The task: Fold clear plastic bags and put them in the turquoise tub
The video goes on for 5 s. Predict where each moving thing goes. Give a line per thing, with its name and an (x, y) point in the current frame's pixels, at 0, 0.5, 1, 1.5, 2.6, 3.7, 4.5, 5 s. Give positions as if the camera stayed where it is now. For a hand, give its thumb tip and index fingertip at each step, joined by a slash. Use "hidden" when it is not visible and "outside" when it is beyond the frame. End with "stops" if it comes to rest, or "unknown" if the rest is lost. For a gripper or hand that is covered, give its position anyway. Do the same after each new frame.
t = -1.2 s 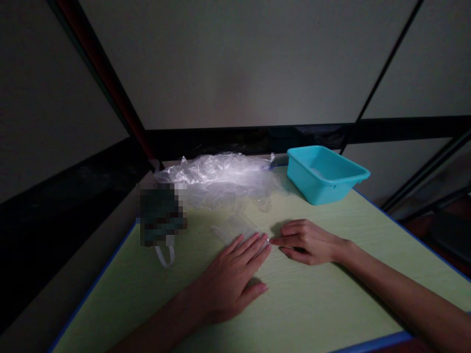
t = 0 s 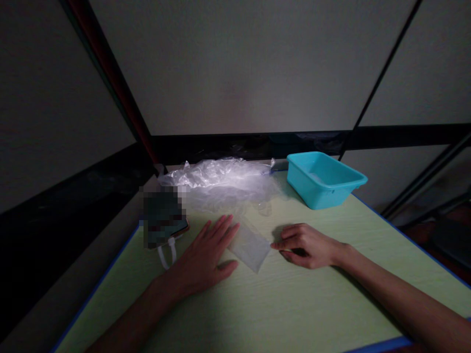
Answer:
small folded clear plastic bag: (246, 243) (246, 243) (246, 242) (255, 246) (259, 239) (250, 239) (253, 244) (253, 246)
left hand: (232, 260)/(240, 226) (224, 245)/(236, 224) (235, 257)/(249, 253) (239, 261)/(251, 260) (239, 255)/(244, 235) (237, 245)/(233, 225) (249, 269)/(255, 235) (252, 271)/(255, 237)
right hand: (284, 255)/(272, 253) (277, 245)/(279, 246) (273, 249)/(280, 252) (280, 255)/(279, 256) (272, 229)/(277, 233) (245, 282)/(238, 235) (252, 276)/(247, 229) (252, 276)/(246, 231)

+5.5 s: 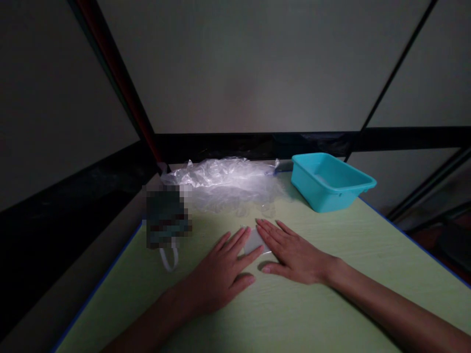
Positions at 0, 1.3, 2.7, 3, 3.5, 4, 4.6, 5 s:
small folded clear plastic bag: (255, 242) (265, 245) (259, 256) (262, 265) (262, 256) (264, 258) (296, 220) (358, 209)
left hand: (250, 278)/(265, 249) (254, 252)/(252, 263) (250, 243)/(266, 244) (251, 250)/(266, 246) (260, 264)/(270, 255) (260, 267)/(273, 261) (267, 259)/(274, 255) (299, 195)/(300, 192)
right hand: (261, 276)/(255, 230) (268, 239)/(275, 228) (271, 245)/(258, 222) (270, 259)/(249, 245) (269, 255)/(251, 232) (268, 250)/(253, 236) (298, 218)/(289, 194) (365, 202)/(351, 182)

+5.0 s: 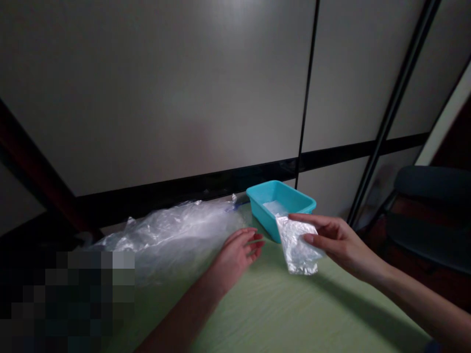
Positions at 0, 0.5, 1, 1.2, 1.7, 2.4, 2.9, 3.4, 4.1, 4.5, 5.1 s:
small folded clear plastic bag: (300, 245) (335, 233) (328, 210) (302, 228) (270, 274) (268, 296) (276, 310) (275, 307) (277, 213) stops
turquoise plastic tub: (280, 207) (282, 208) (283, 234) (292, 277) (307, 321) (308, 322) (307, 320) (308, 320) (293, 270) (284, 212) (282, 212)
left hand: (255, 235)/(254, 232) (269, 209)/(266, 210) (256, 252)/(264, 240) (249, 289)/(256, 259) (249, 339)/(259, 291) (251, 338)/(262, 296) (249, 340)/(260, 296) (252, 340)/(261, 295) (255, 281)/(263, 258) (266, 214)/(266, 211) unknown
right hand: (303, 238)/(290, 217) (340, 218)/(327, 204) (341, 202)/(324, 184) (316, 223)/(292, 207) (280, 261)/(241, 239) (311, 314)/(313, 341) (295, 289)/(280, 314) (289, 284)/(280, 303) (296, 244)/(286, 247) (313, 204)/(304, 196) (307, 203)/(299, 196)

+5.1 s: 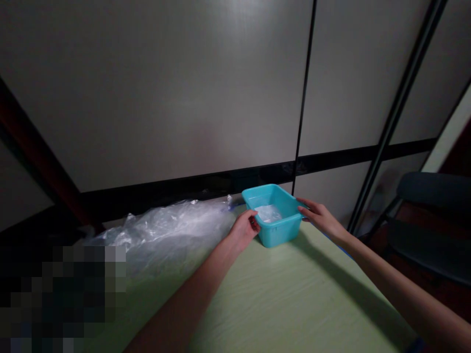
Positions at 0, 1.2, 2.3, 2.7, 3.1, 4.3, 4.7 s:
large clear plastic bag: hidden (194, 246) (222, 329) outside outside outside (212, 307)
right hand: (298, 207)/(292, 200) (176, 246)/(177, 239) (222, 281)/(214, 276) (224, 281)/(227, 276) (206, 311)/(207, 271) (232, 272)/(243, 273) (244, 231)/(256, 235)

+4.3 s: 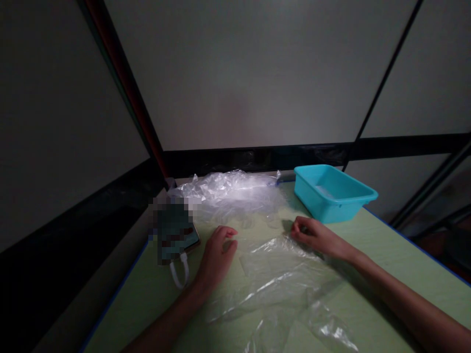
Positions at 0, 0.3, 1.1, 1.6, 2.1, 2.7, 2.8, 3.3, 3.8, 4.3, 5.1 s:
large clear plastic bag: (276, 286) (282, 253) (252, 265) (254, 272) (281, 287) (291, 287) (291, 288) (281, 295) (276, 292) (276, 300) (276, 301)
left hand: (233, 241)/(236, 237) (232, 237)/(236, 236) (229, 226)/(229, 229) (228, 229)/(227, 230) (247, 262)/(257, 247) (303, 347)/(316, 327) (306, 346)/(317, 328) (260, 267)/(253, 266) (236, 234)/(233, 239) (253, 263)/(257, 243) (262, 280)/(254, 245)
right hand: (290, 233)/(299, 236) (317, 197)/(326, 203) (289, 352)/(267, 312) (277, 336)/(249, 294) (287, 255)/(287, 255) (284, 261)/(273, 254) (282, 268)/(268, 258) (282, 268)/(268, 244) (280, 278)/(263, 254) (269, 291)/(253, 253) (273, 298)/(256, 250)

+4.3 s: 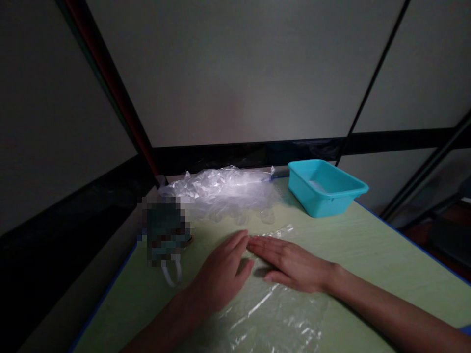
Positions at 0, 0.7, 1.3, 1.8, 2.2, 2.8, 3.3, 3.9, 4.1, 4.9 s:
large clear plastic bag: (271, 294) (270, 295) (271, 289) (271, 286) (266, 286) (266, 284) (278, 284) (280, 281) (280, 284) (272, 293)
left hand: (248, 259)/(251, 239) (256, 276)/(249, 241) (251, 268)/(248, 235) (247, 268)/(253, 241) (243, 266)/(249, 238) (236, 254)/(239, 231) (255, 275)/(261, 247) (254, 278)/(259, 247) (253, 277)/(259, 246) (261, 313)/(255, 270)
right hand: (263, 286)/(247, 250) (267, 292)/(250, 246) (291, 246)/(279, 221) (232, 298)/(228, 243) (266, 278)/(256, 235) (281, 263)/(273, 227) (247, 280)/(245, 234) (295, 251)/(286, 222) (295, 251)/(287, 221) (263, 304)/(253, 253)

